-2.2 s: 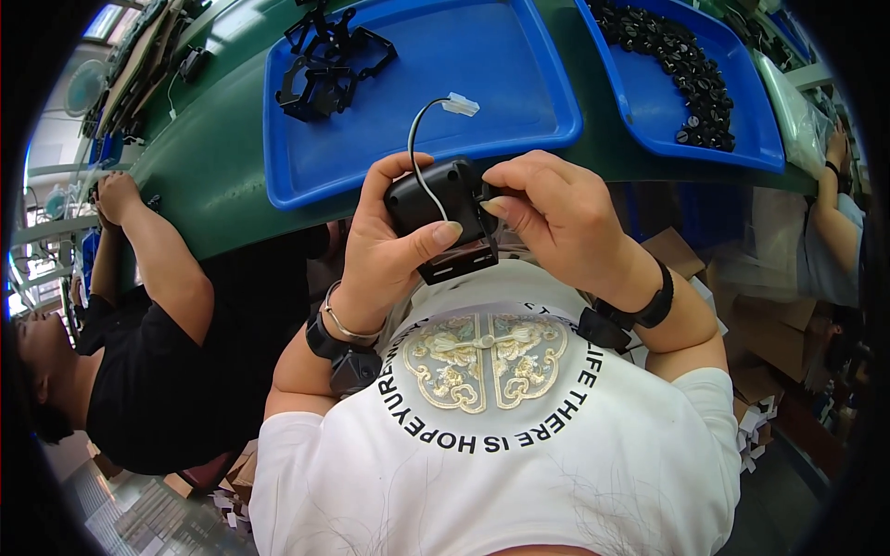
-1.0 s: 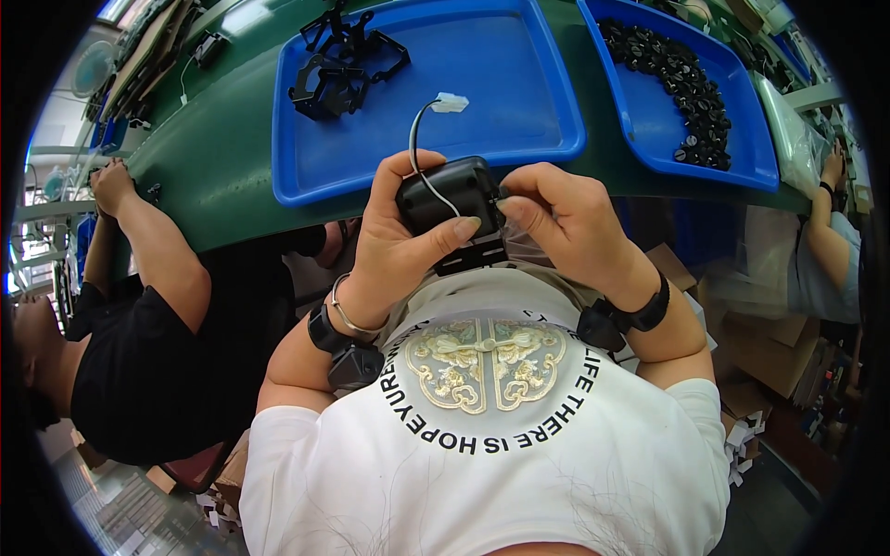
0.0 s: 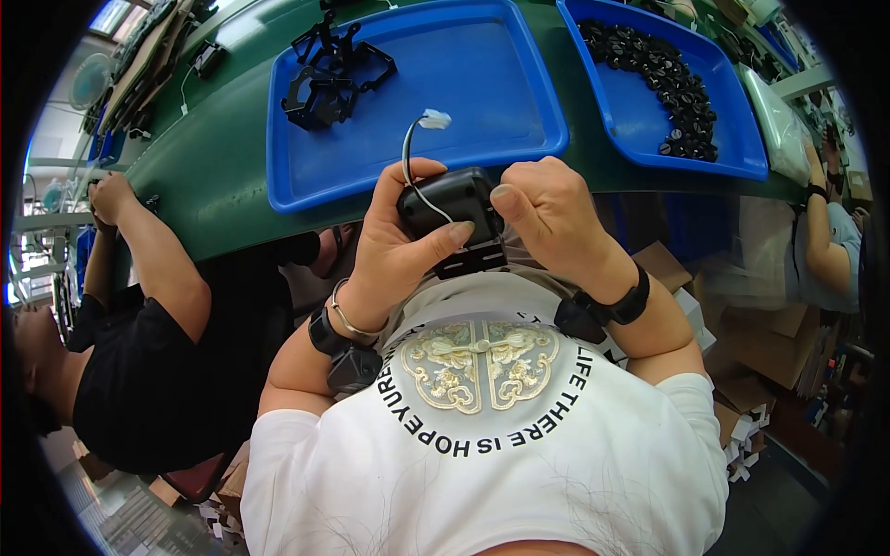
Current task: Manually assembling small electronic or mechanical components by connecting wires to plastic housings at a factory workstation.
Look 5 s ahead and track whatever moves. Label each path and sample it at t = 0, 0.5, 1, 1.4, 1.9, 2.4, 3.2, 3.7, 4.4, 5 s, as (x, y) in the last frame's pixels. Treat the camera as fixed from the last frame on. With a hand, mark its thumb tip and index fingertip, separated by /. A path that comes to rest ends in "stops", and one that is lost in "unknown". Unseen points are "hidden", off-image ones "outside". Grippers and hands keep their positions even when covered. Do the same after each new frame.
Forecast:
black housing with bracket and white wire: (449, 207) (424, 189) (444, 199) (427, 183) (425, 183) (427, 184) (444, 189) (454, 191) (460, 203) (457, 208)
black thumb screw: (499, 199) (473, 182) (481, 186) (460, 158) (465, 164) (463, 165) (481, 172) (490, 174) (491, 185) hidden
left hand: (468, 231)/(438, 169) (452, 209)/(412, 149) (454, 213)/(441, 175) (439, 199)/(419, 166) stops
right hand: (495, 198)/(510, 201) (460, 186)/(467, 180) (477, 218)/(474, 169) (505, 259)/(482, 161) (531, 250)/(484, 174) (523, 225)/(490, 148) (494, 236)/(483, 163) (508, 254)/(492, 173) (499, 227)/(493, 176) (508, 216)/(493, 181)

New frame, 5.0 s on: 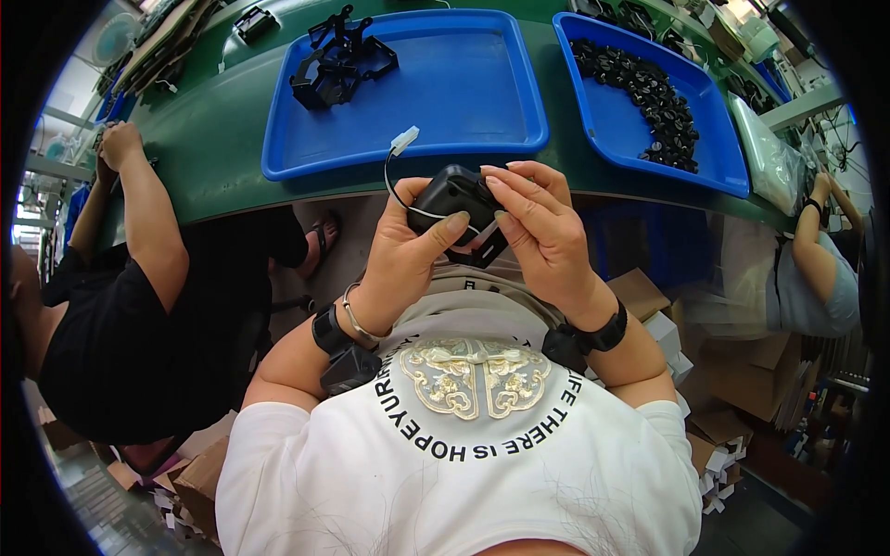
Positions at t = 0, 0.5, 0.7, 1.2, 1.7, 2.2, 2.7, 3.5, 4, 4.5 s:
black housing with bracket and white wire: (453, 204) (469, 226) (472, 229) (469, 227) (463, 230) (468, 260) (430, 261) (449, 218) (452, 228) (445, 218)
black thumb screw: hidden hidden hidden hidden hidden hidden hidden (518, 214) (497, 222) (496, 226)
left hand: (454, 215)/(444, 185) (484, 240)/(464, 204) (486, 246)/(469, 208) (483, 236)/(459, 204) (476, 247)/(453, 207) (467, 285)/(470, 214) (408, 229)/(429, 202) (430, 210)/(439, 181) (435, 221)/(443, 191) (451, 228)/(447, 184)
right hand: (501, 215)/(490, 180) (510, 208)/(490, 182) (512, 208)/(490, 186) (508, 213)/(489, 194) (505, 219)/(488, 194) (569, 142)/(568, 131) (645, 98)/(652, 100) (522, 227)/(516, 205) (501, 235)/(499, 211) (495, 225)/(509, 217)

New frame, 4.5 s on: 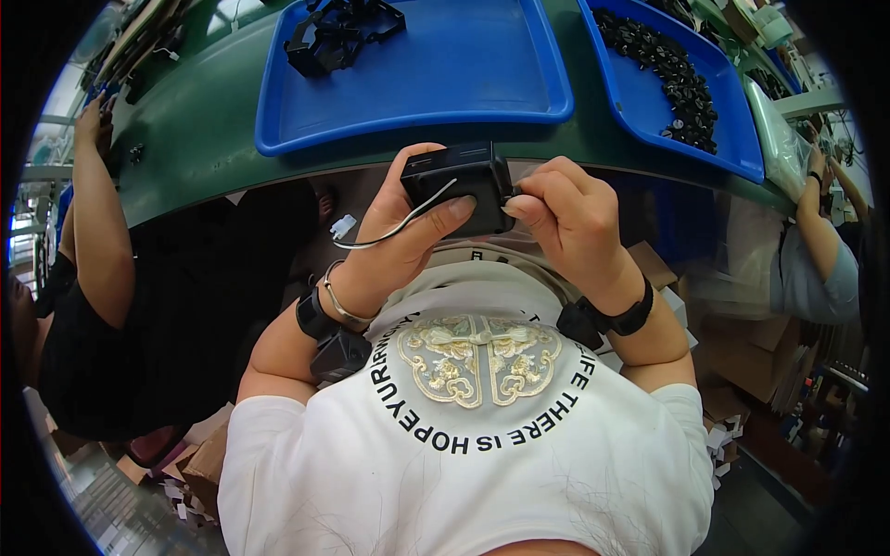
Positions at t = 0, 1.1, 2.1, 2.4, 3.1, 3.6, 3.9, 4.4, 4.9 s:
black housing with bracket and white wire: (456, 192) (449, 174) (448, 177) (443, 176) (451, 165) (436, 151) (434, 144) (429, 148) (423, 151)
black thumb screw: (512, 200) (504, 176) hidden hidden (492, 148) (462, 124) (467, 120) (459, 121) (452, 121)
left hand: (463, 203)/(457, 154) (460, 186)/(442, 138) (462, 201)/(436, 149) (452, 186)/(426, 141) (456, 176)/(441, 148) (446, 166)/(427, 139) (450, 162)/(422, 137) (447, 158)/(418, 136) (440, 162)/(412, 139)
right hand: (511, 199)/(525, 190) (513, 174)/(522, 178) (484, 142)/(485, 156) (497, 152)/(480, 156) (513, 188)/(490, 140) (528, 217)/(500, 136) (562, 196)/(514, 121) (526, 216)/(480, 138) (520, 251)/(458, 156)

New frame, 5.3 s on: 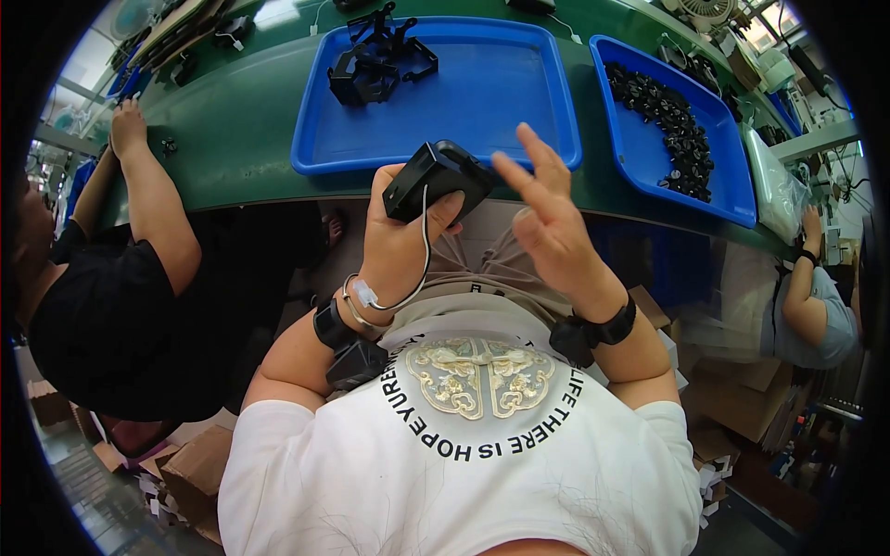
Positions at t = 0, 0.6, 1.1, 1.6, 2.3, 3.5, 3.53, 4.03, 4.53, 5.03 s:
black housing with bracket and white wire: (438, 185) (446, 183) (446, 185) (450, 186) (453, 186) (492, 208) (489, 208) (495, 215) (492, 207) (524, 138)
black thumb screw: (467, 164) (478, 164) (476, 166) (483, 168) (486, 169) hidden hidden hidden hidden hidden
left hand: (453, 196)/(427, 173) (458, 193)/(432, 168) (458, 197)/(436, 171) (466, 198)/(443, 173) (474, 200)/(444, 173) (438, 174)/(461, 160) (438, 177)/(463, 161) (445, 195)/(465, 172) (444, 191)/(462, 166) (509, 154)/(484, 96)
right hand: (525, 214)/(507, 150) (503, 241)/(491, 163) (513, 242)/(489, 172) (513, 249)/(485, 179) (517, 254)/(501, 181) (537, 214)/(525, 172) (534, 216)/(524, 173) (535, 222)/(527, 178) (537, 207)/(522, 169) (579, 147)/(561, 107)

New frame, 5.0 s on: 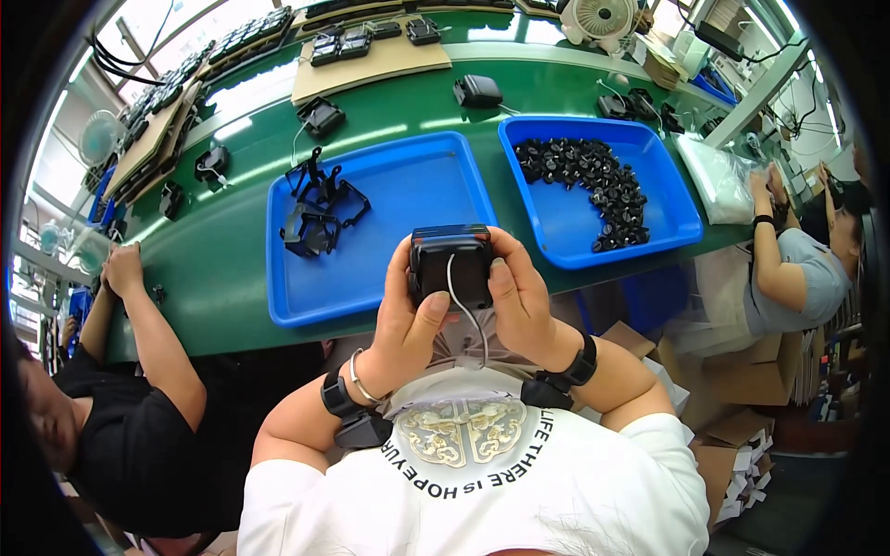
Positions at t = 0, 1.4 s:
black housing with bracket and white wire: (451, 270) (419, 36)
left hand: (440, 290)/(414, 235) (220, 180)/(218, 161)
right hand: (495, 268)/(477, 230) (423, 53)/(440, 43)

